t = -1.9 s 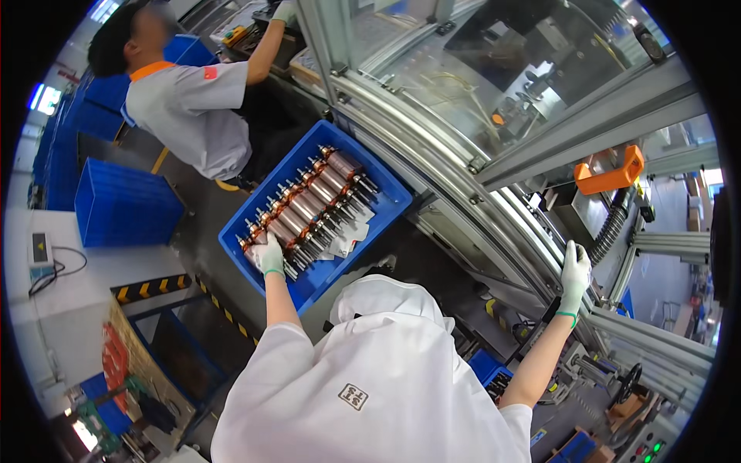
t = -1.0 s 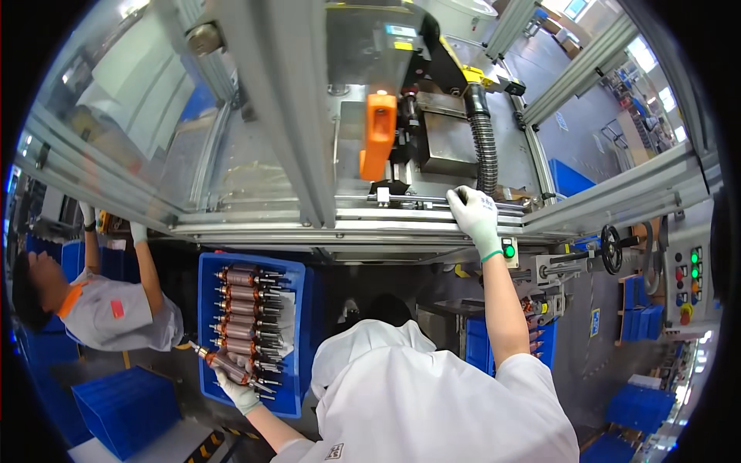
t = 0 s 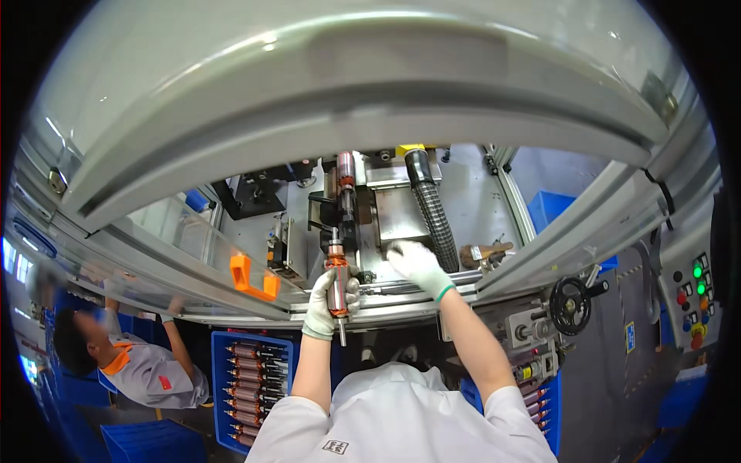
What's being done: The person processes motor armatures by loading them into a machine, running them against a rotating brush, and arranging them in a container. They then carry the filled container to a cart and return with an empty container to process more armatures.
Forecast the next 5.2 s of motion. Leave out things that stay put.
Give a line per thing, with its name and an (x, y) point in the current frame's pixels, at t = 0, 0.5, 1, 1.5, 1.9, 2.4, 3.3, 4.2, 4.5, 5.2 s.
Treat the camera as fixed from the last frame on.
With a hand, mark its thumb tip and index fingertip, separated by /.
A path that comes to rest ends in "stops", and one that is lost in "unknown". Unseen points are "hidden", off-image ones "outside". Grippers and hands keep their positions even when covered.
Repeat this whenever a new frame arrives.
copper-wound motor armature: (337, 286) (355, 282) (346, 284) (350, 201) hidden hidden (346, 177) stops
copper-wound motor armature: (345, 169) (360, 191) (380, 222) (428, 269) (429, 267) (430, 266) (428, 308) (558, 433) (537, 406) (528, 357)
copper-wound motor armature: hidden hidden hidden hidden hidden hidden hidden (513, 344) (492, 371) (410, 392)
left hand: (327, 269)/(351, 270) (350, 268)/(374, 267) (342, 270)/(363, 271) (353, 177)/(354, 181) (350, 158)/(341, 158) (344, 174)/(335, 168) (435, 336)/(442, 322) (496, 361)/(501, 347) (498, 380)/(491, 372) (416, 395)/(408, 391)
right hand: (391, 253)/(394, 253) (354, 170)/(355, 162) (379, 235)/(384, 220) (412, 284)/(425, 258) (409, 286)/(423, 258) (410, 282)/(424, 256) (419, 318)/(440, 281) (537, 423)/(538, 416) (512, 389)/(510, 387) (501, 343)/(499, 341)

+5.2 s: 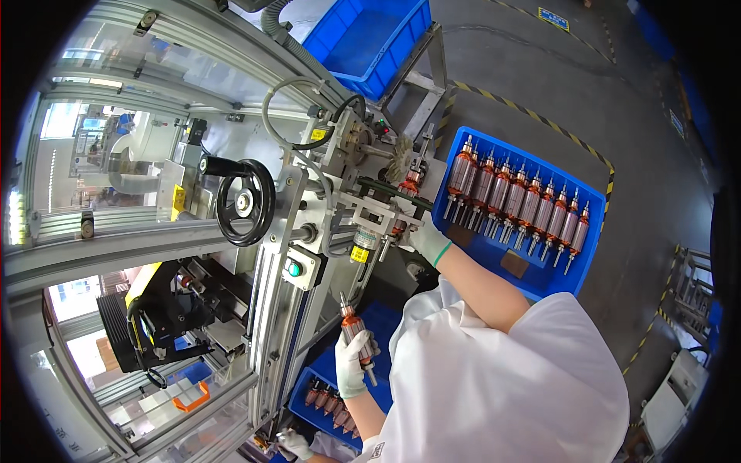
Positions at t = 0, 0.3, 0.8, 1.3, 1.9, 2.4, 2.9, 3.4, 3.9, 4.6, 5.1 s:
copper-wound motor armature: (357, 336) (384, 300) (487, 199) (478, 182) (479, 174) hidden hidden hidden hidden hidden hidden
copper-wound motor armature: hidden hidden hidden hidden hidden (364, 441) (377, 428) (361, 439) (262, 402) (218, 351) (218, 351)
left hand: (365, 332)/(365, 330) (398, 304)/(394, 294) (473, 249)/(464, 229) (417, 285)/(418, 277) (386, 312)/(388, 301) (338, 389)/(341, 387) (362, 413)/(379, 419) (358, 439)/(358, 425) (279, 384)/(280, 358) (227, 336)/(230, 316) (229, 337)/(233, 317)
right hand: (401, 196)/(396, 198) (419, 204)/(411, 206) (477, 197)/(469, 198) (468, 188)/(478, 178) (476, 196)/(489, 176) (300, 293)/(287, 283) (256, 250)/(262, 234) (259, 261)/(266, 248) (261, 262)/(271, 250) (266, 293)/(267, 278) (268, 294)/(273, 275)

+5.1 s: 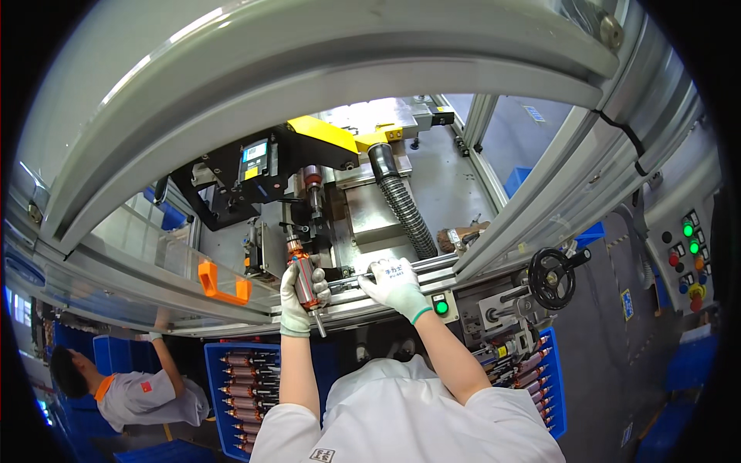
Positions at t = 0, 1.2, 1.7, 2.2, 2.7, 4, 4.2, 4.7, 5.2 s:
copper-wound motor armature: (313, 178) hidden (321, 181) (407, 261) (400, 261) (405, 257) (411, 268) (512, 389) (558, 407)
copper-wound motor armature: (303, 278) (308, 282) (310, 281) (315, 233) hidden (312, 173) stops
left hand: (289, 265)/(315, 258) (307, 266)/(328, 262) (309, 265)/(329, 261) (309, 212)/(326, 215) (314, 157)/(307, 157) (372, 306)/(366, 283) (405, 328)/(403, 297) (438, 326)/(444, 302) (503, 353)/(499, 333)
right hand: (362, 280)/(374, 271) (342, 178)/(340, 178) (311, 177)/(320, 167) (396, 277)/(416, 242) (385, 283)/(405, 247) (392, 272)/(412, 243) (404, 274)/(414, 252) (505, 396)/(520, 354) (548, 401)/(546, 390)

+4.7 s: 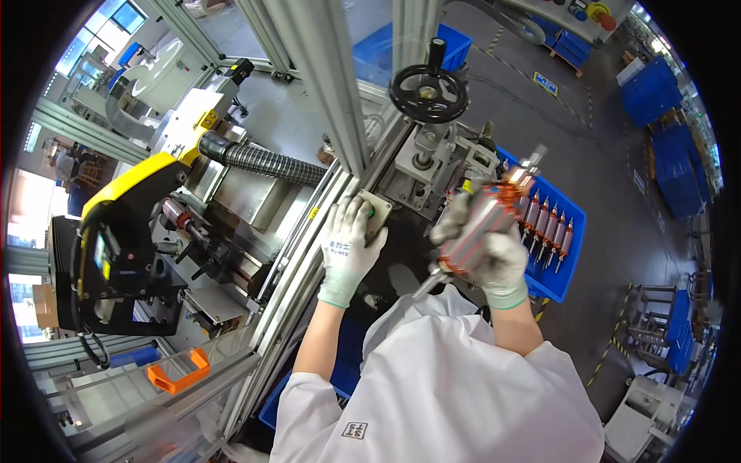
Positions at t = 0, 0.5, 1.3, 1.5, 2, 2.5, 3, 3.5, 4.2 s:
copper-wound motor armature: (480, 229) (563, 199) (458, 180) (453, 177) (469, 172) (469, 172) (469, 172) (469, 172) hidden
copper-wound motor armature: hidden (458, 175) (402, 291) (386, 321) (443, 254) (505, 212) (500, 201) (503, 193) hidden
left hand: (382, 229)/(366, 205) (465, 198)/(446, 186) (410, 287)/(401, 287) (393, 315)/(385, 316) (456, 266)/(444, 257) (505, 229)/(491, 216) (461, 264)/(453, 260) (449, 271)/(438, 264) (338, 400)/(337, 400)
right hand: (490, 239)/(467, 185) (546, 204)/(535, 196) (434, 190)/(429, 187) (430, 190)/(425, 189) (465, 195)/(453, 189) (501, 205)/(498, 203) (500, 207)/(503, 197) (501, 213)/(511, 194) (327, 237)/(312, 221)

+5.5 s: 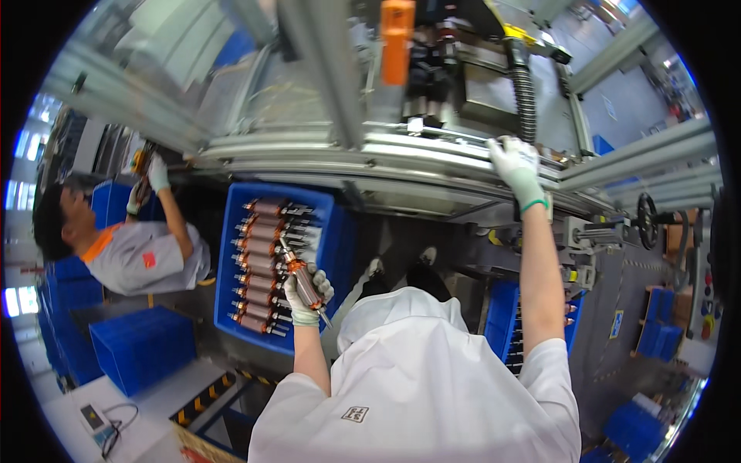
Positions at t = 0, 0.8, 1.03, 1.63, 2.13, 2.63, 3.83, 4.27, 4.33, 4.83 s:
copper-wound motor armature: (447, 35) (447, 35) (447, 35) (447, 35) (447, 35) (445, 43) (529, 135) stops
copper-wound motor armature: (303, 284) (417, 117) (418, 121) (422, 125) (426, 124) (441, 129) hidden hidden hidden (452, 30)
left hand: (289, 275)/(314, 267) (408, 96)/(435, 104) (407, 98)/(437, 108) (414, 101)/(442, 111) (425, 105)/(445, 116) (427, 111)/(445, 118) (446, 19)/(435, 22) (451, 30)/(424, 20) (458, 33)/(431, 26) (456, 44)/(444, 34)
right hand: (492, 146)/(503, 145) (474, 145)/(482, 141) (475, 144)/(482, 147) (478, 144)/(485, 147) (472, 122)/(471, 116) (424, 39)/(427, 38) (502, 146)/(522, 130) stops

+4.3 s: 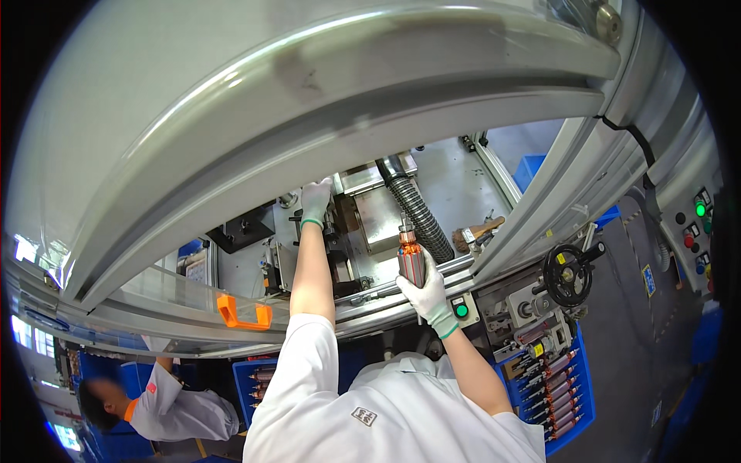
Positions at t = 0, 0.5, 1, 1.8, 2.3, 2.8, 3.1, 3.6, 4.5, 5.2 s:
copper-wound motor armature: hidden hidden hidden (528, 334) (534, 328) (424, 394) (394, 402) (488, 382) (551, 373) (557, 370)
copper-wound motor armature: (411, 262) (414, 262) (419, 269) (583, 401) (570, 399) (538, 338) (539, 333) stops
left hand: (333, 175)/(314, 177) (326, 202)/(315, 195) (433, 333)/(426, 303) (503, 352)/(506, 334) (523, 341)/(518, 334) (426, 391)/(419, 388) (397, 396)/(392, 394) (490, 392)/(486, 382) (489, 387)/(484, 377) (451, 383)/(449, 379)
right hand: (400, 279)/(415, 247) (401, 277)/(417, 247) (418, 269)/(422, 250) (573, 397)/(573, 382) (556, 388)/(556, 382) (521, 327)/(518, 321) (523, 321)/(518, 314) (526, 356)/(519, 346) (543, 374)/(550, 373) (540, 381)/(559, 373)

